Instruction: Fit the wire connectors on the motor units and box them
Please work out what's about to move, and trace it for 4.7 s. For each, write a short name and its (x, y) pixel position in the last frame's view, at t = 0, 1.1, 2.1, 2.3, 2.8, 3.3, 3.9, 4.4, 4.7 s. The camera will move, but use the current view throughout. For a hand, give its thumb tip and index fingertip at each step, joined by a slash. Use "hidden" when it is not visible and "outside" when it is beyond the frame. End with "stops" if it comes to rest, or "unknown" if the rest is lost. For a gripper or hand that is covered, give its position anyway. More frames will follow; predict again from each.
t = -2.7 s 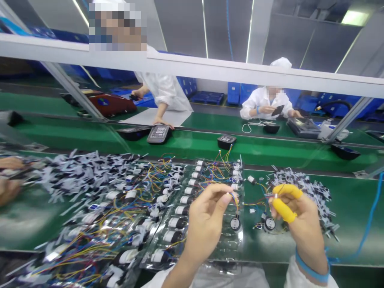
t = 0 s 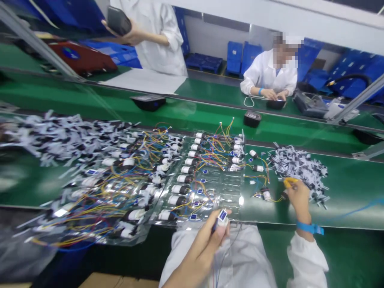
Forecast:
white and black wired motor unit: (221, 225) (222, 229) (233, 232) (237, 229) (222, 230) (233, 232) (229, 232) (240, 236) (241, 239)
left hand: (224, 223)/(230, 213) (214, 221)/(222, 217) (230, 222)/(232, 236) (233, 225)/(235, 231) (214, 214)/(221, 227) (224, 215)/(231, 221) (220, 223)/(228, 214) (221, 230)/(226, 226) (218, 233)/(225, 229)
right hand: (288, 179)/(288, 181) (227, 226)/(224, 226) (245, 232)/(234, 236) (235, 229)/(238, 238) (237, 227)/(239, 213) (237, 226)/(241, 225) (231, 229)/(234, 238) (229, 231)/(226, 233) (228, 236)/(223, 234)

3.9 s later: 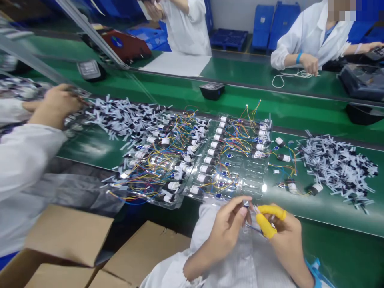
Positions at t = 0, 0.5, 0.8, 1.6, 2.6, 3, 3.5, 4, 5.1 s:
white and black wired motor unit: (254, 218) (265, 224) (267, 227) (262, 224) (265, 228) (268, 228) (285, 210) (264, 182) (258, 162)
left hand: (246, 207)/(252, 200) (245, 214)/(251, 211) (243, 216)/(250, 214) (240, 221)/(255, 219) (239, 227)/(254, 229) (244, 219)/(252, 223) (260, 215)/(265, 190) (254, 172)/(253, 183) (239, 165)/(236, 159)
right hand: (256, 215)/(259, 225) (254, 217)/(251, 219) (253, 221)/(249, 219) (254, 221)/(248, 226) (252, 230)/(252, 237) (253, 225)/(251, 226) (279, 200)/(278, 201) (281, 171)/(279, 171) (294, 163)/(290, 155)

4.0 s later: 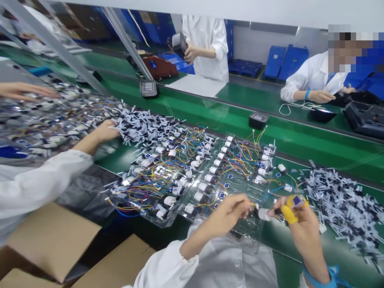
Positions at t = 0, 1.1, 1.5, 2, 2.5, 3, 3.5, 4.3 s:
white and black wired motor unit: (263, 214) (259, 189) stops
white and black wired motor unit: (287, 188) (287, 188) (290, 183) (297, 174) (277, 221) (264, 237) (251, 227) (247, 233)
left hand: (254, 203)/(252, 215) (240, 192)/(238, 184) (272, 221)/(278, 216) (273, 208)/(280, 219) (281, 214)/(284, 226) (262, 232)/(262, 245) (252, 209)/(250, 226) (243, 216)/(241, 234)
right hand: (282, 207)/(280, 206) (297, 196)/(293, 186) (265, 174)/(260, 175) (349, 185)/(342, 179) outside (320, 199)/(321, 199) (262, 230)/(262, 228) (254, 234)/(252, 236)

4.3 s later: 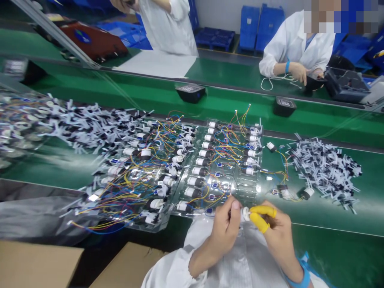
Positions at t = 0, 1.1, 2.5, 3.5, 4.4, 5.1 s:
white and black wired motor unit: (245, 214) (250, 215) (260, 223) (263, 218) (264, 221) (265, 222)
left hand: (238, 201)/(239, 218) (242, 202)/(244, 215) (242, 205)/(246, 200) (245, 210)/(251, 207) (244, 213)/(252, 212) (243, 210)/(253, 210)
right hand: (251, 215)/(249, 217) (263, 215)/(252, 218) (274, 205)/(271, 209) (254, 213)/(251, 210) (252, 217)/(249, 214) (252, 217)/(250, 214)

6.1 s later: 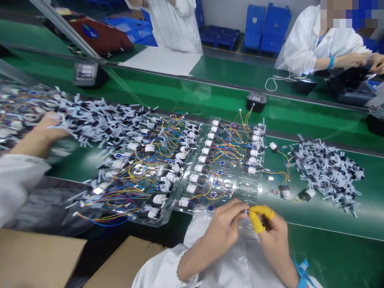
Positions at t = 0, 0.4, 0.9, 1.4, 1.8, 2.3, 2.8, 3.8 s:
white and black wired motor unit: (266, 222) (263, 217) (263, 220) (264, 220) (266, 220) (271, 213) (257, 184) (254, 181)
left hand: (241, 211)/(253, 211) (244, 208)/(246, 204) (238, 208)/(246, 210) (238, 214)/(250, 222) (243, 212)/(250, 215) (251, 234)/(250, 231) (233, 174)/(231, 171) (229, 180)/(228, 174)
right hand: (252, 215)/(249, 214) (251, 211)/(248, 209) (251, 215)/(247, 211) (247, 220)/(246, 224) (254, 217)/(251, 218) (280, 208)/(276, 208) (269, 181)/(266, 177) (276, 181)/(277, 166)

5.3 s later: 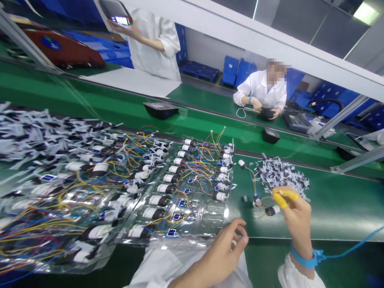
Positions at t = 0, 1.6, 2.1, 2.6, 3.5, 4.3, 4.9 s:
white and black wired motor unit: (247, 200) (236, 207) (241, 202) (246, 197) (245, 201) stops
white and black wired motor unit: (273, 210) (268, 209) hidden hidden (235, 215) (224, 224) (227, 227)
left hand: (246, 238)/(247, 226) (235, 201)/(240, 212) (242, 191)/(243, 204) (246, 193)/(246, 202) (239, 197)/(246, 206) (239, 220)/(234, 226) (245, 222)/(240, 226)
right hand: (275, 196)/(273, 196) (308, 195)/(311, 196) unknown

